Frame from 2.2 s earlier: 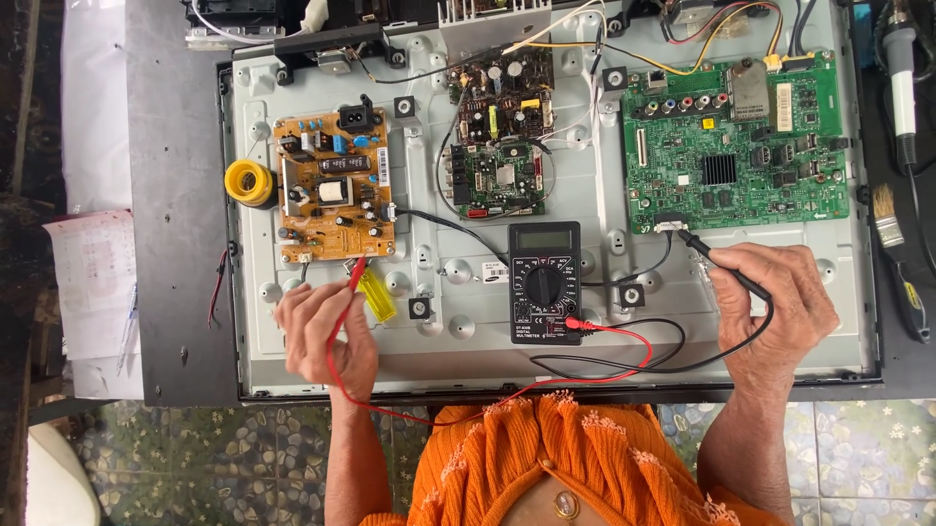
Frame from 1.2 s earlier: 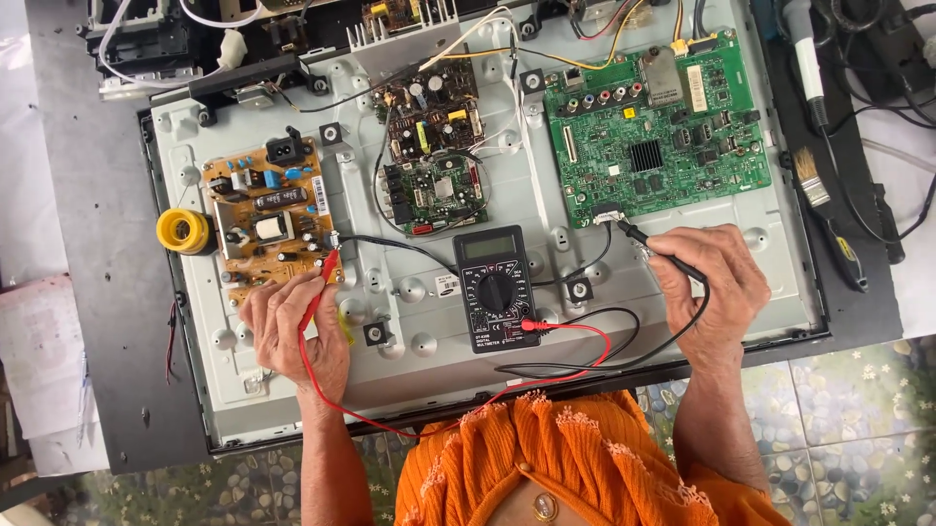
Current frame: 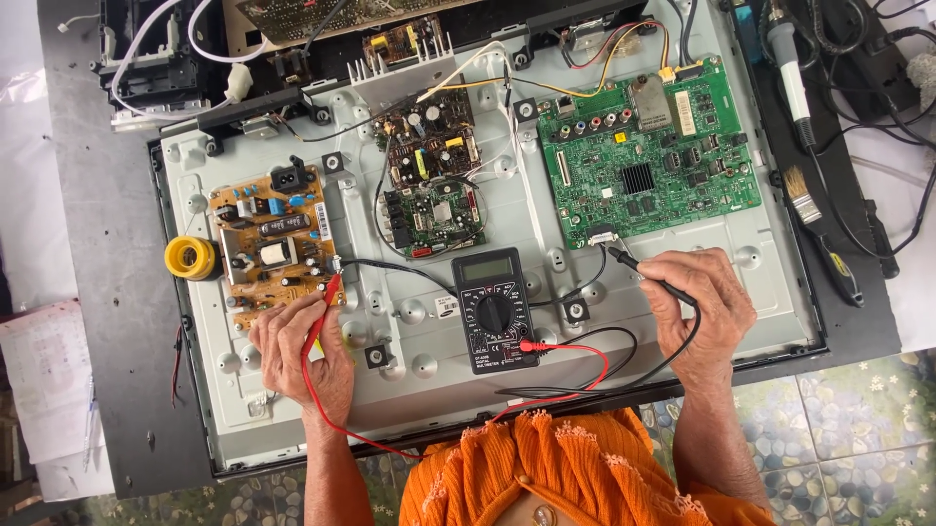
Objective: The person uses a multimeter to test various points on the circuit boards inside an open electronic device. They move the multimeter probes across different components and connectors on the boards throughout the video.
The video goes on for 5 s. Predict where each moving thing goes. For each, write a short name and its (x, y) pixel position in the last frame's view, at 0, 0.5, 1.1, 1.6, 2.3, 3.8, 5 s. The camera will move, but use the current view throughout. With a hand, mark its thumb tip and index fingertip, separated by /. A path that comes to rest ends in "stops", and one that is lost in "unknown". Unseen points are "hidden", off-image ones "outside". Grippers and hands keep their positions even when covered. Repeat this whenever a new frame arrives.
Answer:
right hand: (641, 271)/(640, 269) (641, 275)/(644, 263) (639, 277)/(643, 262) (636, 275)/(641, 262) (640, 272)/(645, 260) (643, 268)/(650, 253) (633, 278)/(639, 264)

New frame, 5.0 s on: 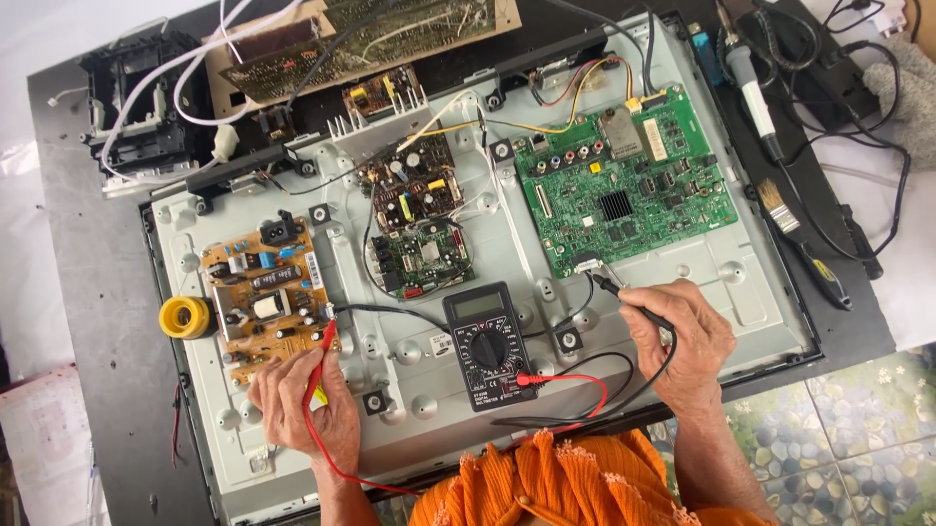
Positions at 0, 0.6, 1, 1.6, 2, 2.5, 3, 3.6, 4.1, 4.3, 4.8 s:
black multimeter probe: (624, 297) (617, 300) (623, 298) (624, 296) (621, 298) (624, 297) (632, 292) (854, 324) (755, 91) (706, 93) (695, 98)
right hand: (623, 310)/(627, 295) (615, 318)/(616, 302) (649, 321)/(623, 301) (626, 309)/(627, 293) (628, 314)/(625, 301) (639, 298)/(627, 295) (641, 293)/(634, 290) (920, 383)/(885, 350) (787, 79)/(761, 77) (722, 77)/(710, 85) (703, 87)/(696, 92)

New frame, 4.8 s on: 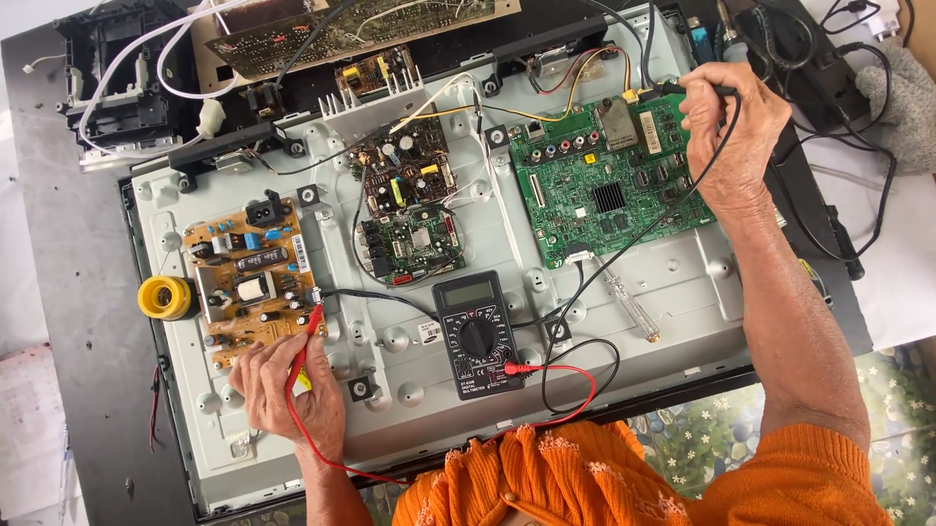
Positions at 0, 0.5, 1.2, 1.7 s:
red multimeter probe: (313, 323) (312, 324) (306, 332) (321, 378)
black multimeter probe: (687, 89) (683, 87) (661, 91) (695, 222)
left hand: (316, 335)/(304, 342) (317, 334)/(304, 341) (313, 341)/(306, 345) (331, 408)/(311, 410)
right hand: (696, 78)/(689, 83) (692, 80)/(684, 82) (672, 87)/(660, 88) (717, 248)/(674, 215)

